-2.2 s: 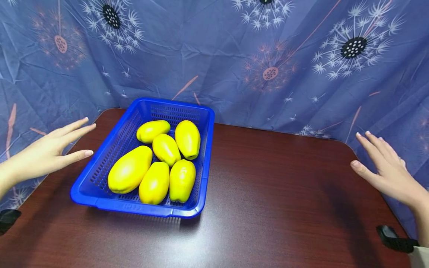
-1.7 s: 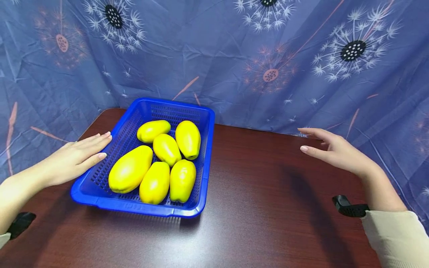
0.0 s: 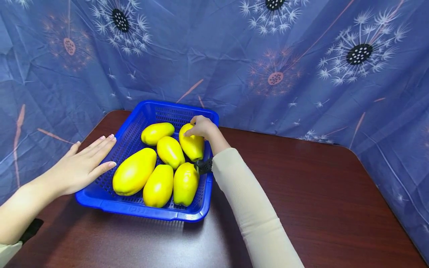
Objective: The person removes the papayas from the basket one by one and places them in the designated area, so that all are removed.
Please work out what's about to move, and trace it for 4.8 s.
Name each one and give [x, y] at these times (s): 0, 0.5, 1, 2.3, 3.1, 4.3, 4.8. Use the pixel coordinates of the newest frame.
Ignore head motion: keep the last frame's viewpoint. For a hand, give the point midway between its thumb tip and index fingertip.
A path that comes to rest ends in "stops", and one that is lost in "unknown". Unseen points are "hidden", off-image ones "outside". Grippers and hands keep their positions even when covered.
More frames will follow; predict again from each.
yellow papaya: [192, 142] [190, 142] [188, 136] [199, 120] [221, 123] [242, 135] [239, 141]
right hand: [191, 128] [188, 129] [187, 122] [210, 103] [232, 107] [253, 122] [250, 130]

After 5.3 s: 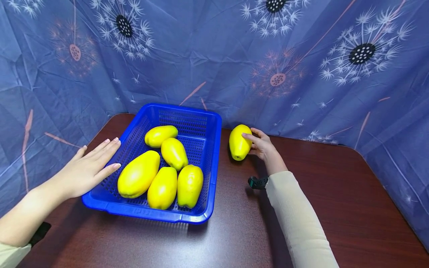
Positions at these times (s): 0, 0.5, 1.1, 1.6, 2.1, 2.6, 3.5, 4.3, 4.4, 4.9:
yellow papaya: [174, 153] [174, 153] [174, 153] [174, 153] [174, 153] [174, 153] [174, 153] [172, 152] [172, 152] [166, 148]
right hand: [251, 131] [253, 130] [259, 121] [240, 112] [210, 112] [192, 115] [181, 138] [175, 145] [175, 144] [171, 138]

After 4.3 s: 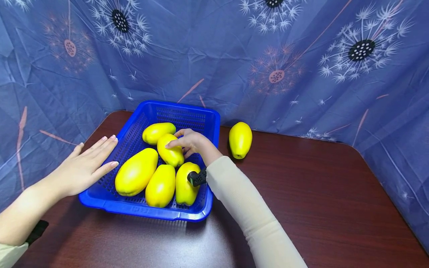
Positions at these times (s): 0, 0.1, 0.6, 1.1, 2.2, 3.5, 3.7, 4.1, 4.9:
yellow papaya: [170, 150] [170, 150] [164, 146] [162, 137] [206, 111] [258, 125] [262, 128] [268, 133] [266, 145]
right hand: [173, 143] [173, 142] [169, 135] [168, 126] [217, 100] [268, 115] [272, 118] [278, 124] [275, 137]

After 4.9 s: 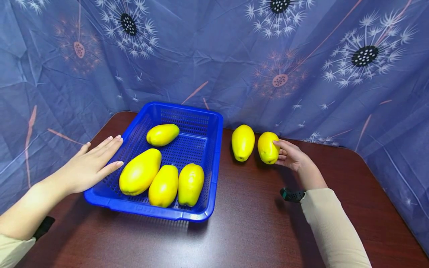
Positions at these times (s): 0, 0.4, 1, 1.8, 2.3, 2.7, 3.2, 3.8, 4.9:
right hand: [278, 140] [273, 143] [272, 140] [277, 139] [283, 127] [272, 116] [248, 109] [221, 110] [183, 119]

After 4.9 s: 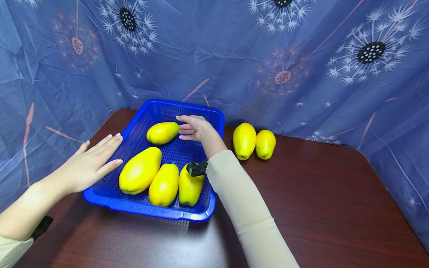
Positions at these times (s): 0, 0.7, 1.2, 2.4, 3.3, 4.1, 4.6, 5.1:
yellow papaya: [163, 132] [163, 132] [161, 132] [157, 132] [151, 127] [158, 111] [172, 106] [188, 106]
right hand: [183, 117] [179, 120] [176, 127] [162, 131] [156, 125] [165, 110] [179, 104] [196, 104]

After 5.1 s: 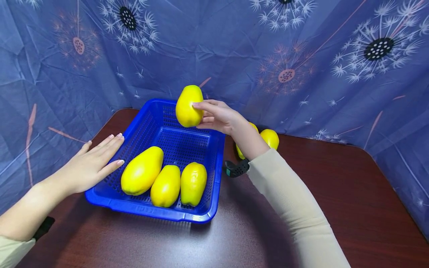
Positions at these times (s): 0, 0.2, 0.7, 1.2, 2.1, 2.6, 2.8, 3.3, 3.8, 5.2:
yellow papaya: [190, 106] [198, 106] [220, 108] [240, 110] [269, 113] [288, 118] [296, 121] [309, 129] [311, 138] [288, 149]
right hand: [198, 104] [207, 104] [229, 105] [249, 107] [278, 111] [299, 115] [307, 119] [321, 129] [324, 137] [296, 146]

